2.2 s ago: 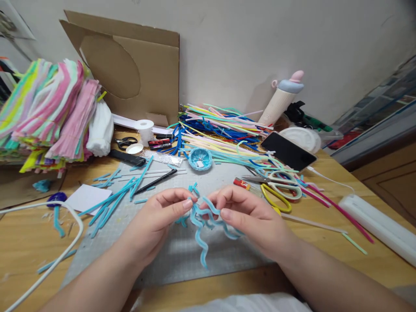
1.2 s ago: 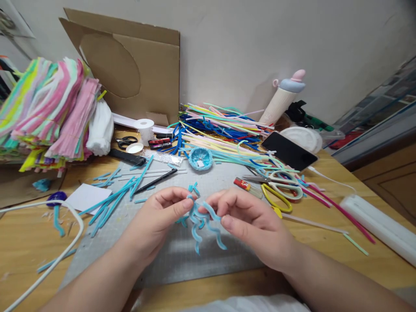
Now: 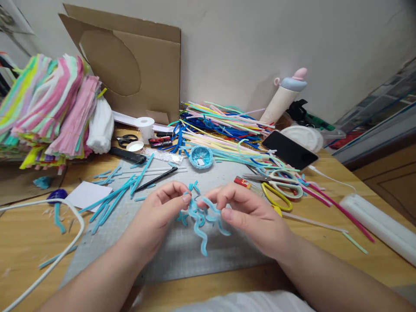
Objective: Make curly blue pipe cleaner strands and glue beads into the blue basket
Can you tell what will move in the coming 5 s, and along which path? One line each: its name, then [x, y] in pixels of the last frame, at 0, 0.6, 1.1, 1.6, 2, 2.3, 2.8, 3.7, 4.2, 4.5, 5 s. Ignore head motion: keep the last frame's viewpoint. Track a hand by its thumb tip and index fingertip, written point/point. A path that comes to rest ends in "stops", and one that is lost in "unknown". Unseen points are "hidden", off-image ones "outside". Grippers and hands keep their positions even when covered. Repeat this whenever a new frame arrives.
bunch of curly blue pipe cleaner strands: [199, 224] [211, 227] [206, 231] [212, 228] [212, 232] [212, 229] [207, 230] [208, 226] [206, 227] [205, 228] [203, 226]
single curly blue pipe cleaner strand: [216, 212] [230, 209] [232, 202] [228, 213] [225, 222] [222, 223] hidden hidden [242, 177] stops
yellow hot glue gun: [277, 212] [277, 212] [277, 212] [277, 212] [277, 212] [277, 212] [277, 212] [277, 212] [270, 218] [280, 214] hidden
left hand: [195, 196]/[190, 198] [197, 203]/[199, 199] [197, 199]/[193, 203] [201, 203]/[198, 203] [201, 205]/[198, 205] [201, 207]/[196, 206] [200, 201]/[196, 204] [200, 203]/[196, 201] stops
right hand: [222, 211]/[220, 215] [226, 201]/[226, 202] [225, 194]/[227, 197] [215, 217]/[214, 225] [217, 214]/[218, 218] [214, 215]/[216, 219] [215, 206]/[215, 210] [244, 172]/[243, 175] [265, 225]/[286, 235] [275, 231]/[274, 231] [289, 227]/[271, 226]

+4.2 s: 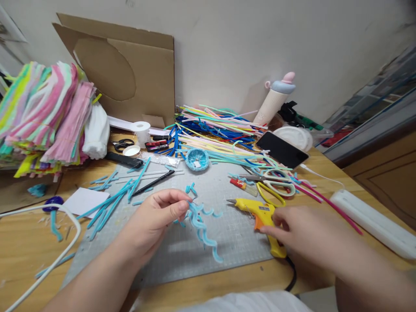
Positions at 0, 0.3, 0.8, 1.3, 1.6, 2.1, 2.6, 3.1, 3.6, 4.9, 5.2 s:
yellow hot glue gun: [263, 216] [272, 212] [277, 207] [246, 214] stops
left hand: [195, 202]/[192, 201] [194, 201]/[191, 200] [195, 203]/[193, 201] [196, 204]/[190, 206] [196, 203]/[192, 205] [196, 206]/[190, 211] [197, 209]/[191, 213] [198, 208]/[190, 213] [198, 208]/[190, 213] [195, 205]/[188, 210] [194, 202]/[187, 208]
right hand: [261, 224]/[281, 232] [270, 229]/[270, 228] [279, 223]/[263, 223] [246, 224]/[238, 226] [240, 225]/[235, 225] [241, 223]/[239, 237] [242, 222]/[243, 237] [241, 221]/[240, 230] [241, 222]/[237, 223] stops

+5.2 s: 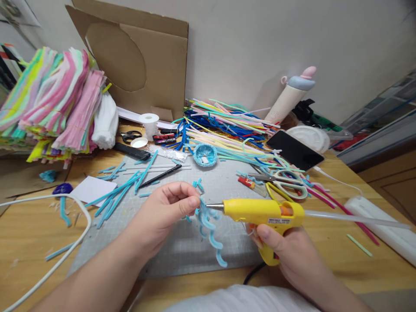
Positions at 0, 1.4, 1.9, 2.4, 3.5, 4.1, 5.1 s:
bunch of curly blue pipe cleaner strands: [209, 225] [200, 213] [200, 216] [202, 218] [214, 229] [213, 232] [211, 226]
single curly blue pipe cleaner strand: [247, 175] [247, 175] [247, 175] [247, 175] [226, 214] [230, 222] [238, 218]
yellow hot glue gun: [267, 217] [285, 217] [264, 229] [280, 261] stops
left hand: [206, 198]/[197, 203] [199, 191]/[192, 194] [191, 185]/[191, 192] [194, 187]/[192, 195] [211, 202]/[205, 207] [209, 199]/[204, 206] [207, 195]/[202, 203]
right hand: [252, 223]/[247, 222] [269, 220]/[259, 225] [270, 229]/[289, 248] [245, 173]/[243, 175] [226, 214]/[224, 218] [223, 210]/[226, 216] [225, 206]/[227, 208]

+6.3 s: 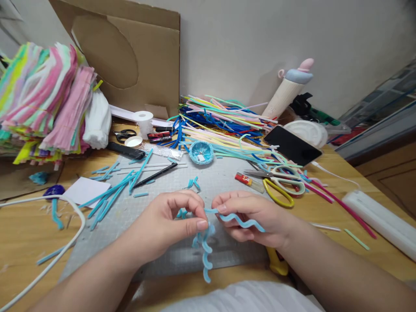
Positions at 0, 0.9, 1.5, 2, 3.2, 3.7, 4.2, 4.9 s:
bunch of curly blue pipe cleaner strands: [205, 243] [201, 230] [201, 225] [203, 224] [208, 229] [211, 230] [214, 229] [215, 231]
single curly blue pipe cleaner strand: [235, 218] [209, 201] [219, 223] [216, 223] [216, 227] hidden hidden hidden
left hand: [211, 221]/[205, 227] [205, 207]/[198, 213] [195, 195]/[193, 198] [196, 194]/[192, 198] [204, 201]/[199, 207] [210, 210]/[205, 216] [211, 212]/[205, 213] [213, 215]/[209, 210]
right hand: [216, 212]/[222, 217] [220, 205]/[217, 209] [213, 218]/[216, 219] [210, 219]/[214, 219] [211, 213]/[216, 218] [214, 216]/[217, 220] [213, 213]/[218, 219] [213, 212]/[216, 218]

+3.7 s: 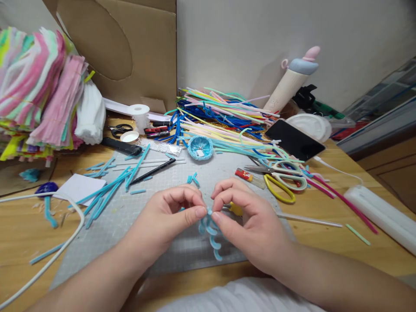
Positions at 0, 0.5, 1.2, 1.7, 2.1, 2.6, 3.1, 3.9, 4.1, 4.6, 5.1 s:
bunch of curly blue pipe cleaner strands: [211, 229] [214, 228] [215, 229] [204, 215] [193, 205] [197, 208] [198, 213] [198, 210] [198, 210] [199, 211] [200, 213]
left hand: [209, 208]/[204, 214] [210, 210]/[204, 211] [212, 213]/[208, 207] [193, 188]/[187, 191] [178, 177]/[177, 181] [185, 181]/[182, 185] [185, 183]/[183, 187] [186, 184]/[183, 187] stops
right hand: [213, 214]/[217, 218] [213, 211]/[217, 217] [213, 210]/[216, 216] [218, 205]/[220, 202] [214, 206]/[216, 212] [217, 207]/[215, 203] [216, 211]/[214, 212] [214, 211]/[216, 213] [215, 209]/[218, 214] [211, 214]/[212, 209] [208, 215]/[207, 219]

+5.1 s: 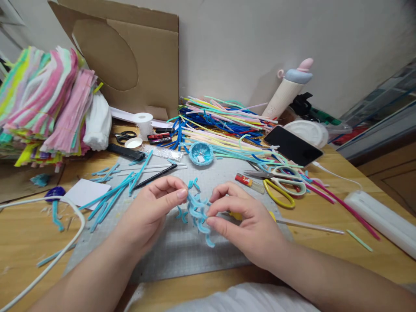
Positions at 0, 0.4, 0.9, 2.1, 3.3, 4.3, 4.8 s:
bunch of curly blue pipe cleaner strands: [200, 217] [201, 218] [206, 233] [213, 244] [213, 259] [214, 245] [197, 217]
single curly blue pipe cleaner strand: hidden hidden [217, 239] hidden [221, 266] [225, 248] hidden
left hand: [190, 190]/[186, 193] [191, 191]/[187, 195] [193, 201]/[189, 205] [212, 221]/[206, 221] [215, 226]/[207, 230] [210, 215]/[203, 219] [191, 184]/[187, 193]
right hand: [208, 219]/[207, 222] [207, 217]/[207, 218] [227, 200]/[223, 207] [209, 226]/[212, 227] [208, 238]/[205, 236] [213, 215]/[207, 220] [221, 211]/[215, 206]

